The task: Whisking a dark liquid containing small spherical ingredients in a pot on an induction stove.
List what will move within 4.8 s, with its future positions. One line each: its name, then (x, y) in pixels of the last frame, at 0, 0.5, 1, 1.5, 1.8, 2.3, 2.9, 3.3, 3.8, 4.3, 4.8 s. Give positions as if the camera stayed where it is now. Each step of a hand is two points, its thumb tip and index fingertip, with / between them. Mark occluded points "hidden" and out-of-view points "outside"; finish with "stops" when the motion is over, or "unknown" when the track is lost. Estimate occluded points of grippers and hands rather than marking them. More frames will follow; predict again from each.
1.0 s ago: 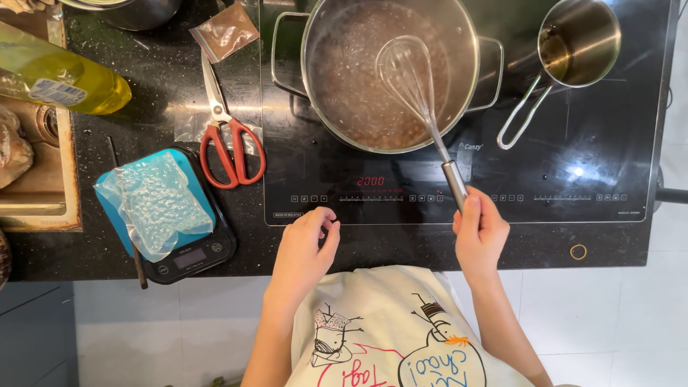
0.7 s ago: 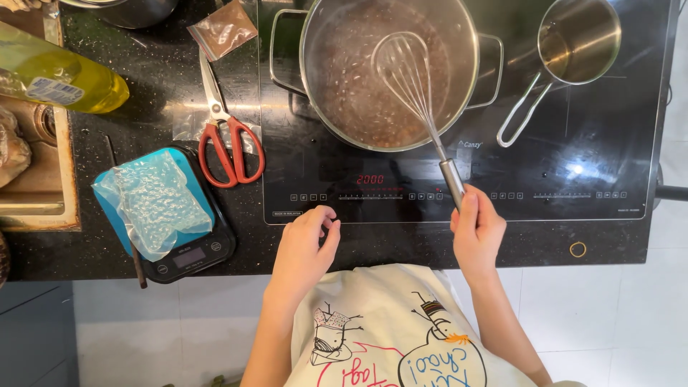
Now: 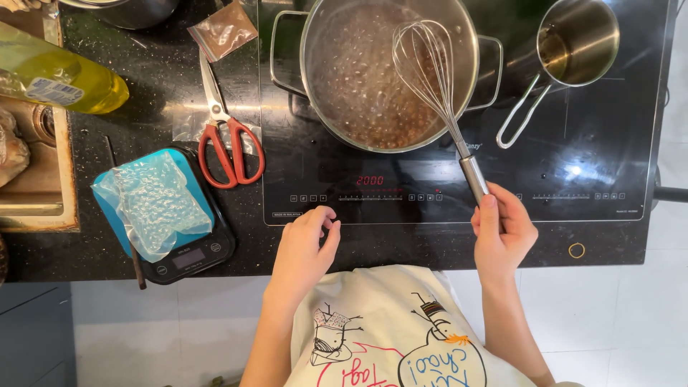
metal balloon whisk: (454, 129) (458, 125) (446, 132) (441, 130) (438, 134) (437, 137) (486, 148) (489, 123) (466, 123) (489, 110) (460, 126)
right hand: (487, 197)/(485, 186) (486, 198)/(494, 183) (477, 201)/(489, 189) (472, 204)/(486, 191) (470, 208)/(484, 194) (470, 212)/(485, 200) (576, 203)/(577, 197) (587, 178)/(591, 171) (556, 162)/(557, 157) (594, 153)/(596, 151) (550, 157)/(555, 148)

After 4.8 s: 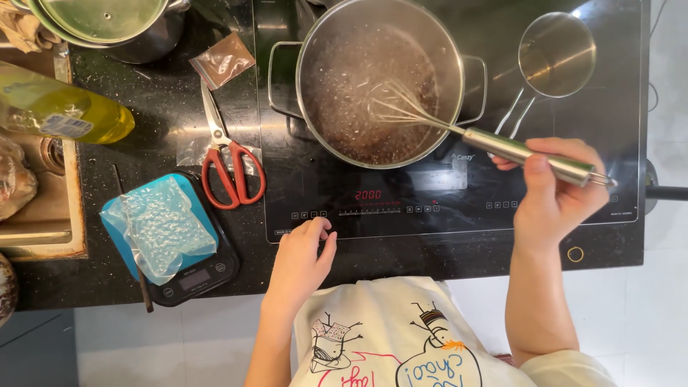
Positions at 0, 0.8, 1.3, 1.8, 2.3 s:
metal balloon whisk: (453, 128) (397, 140) (432, 131) (449, 92) (402, 73)
right hand: (540, 152)/(544, 143) (450, 139)/(448, 134) (473, 114)/(473, 114) (491, 92)/(493, 91) (435, 88)/(438, 79)

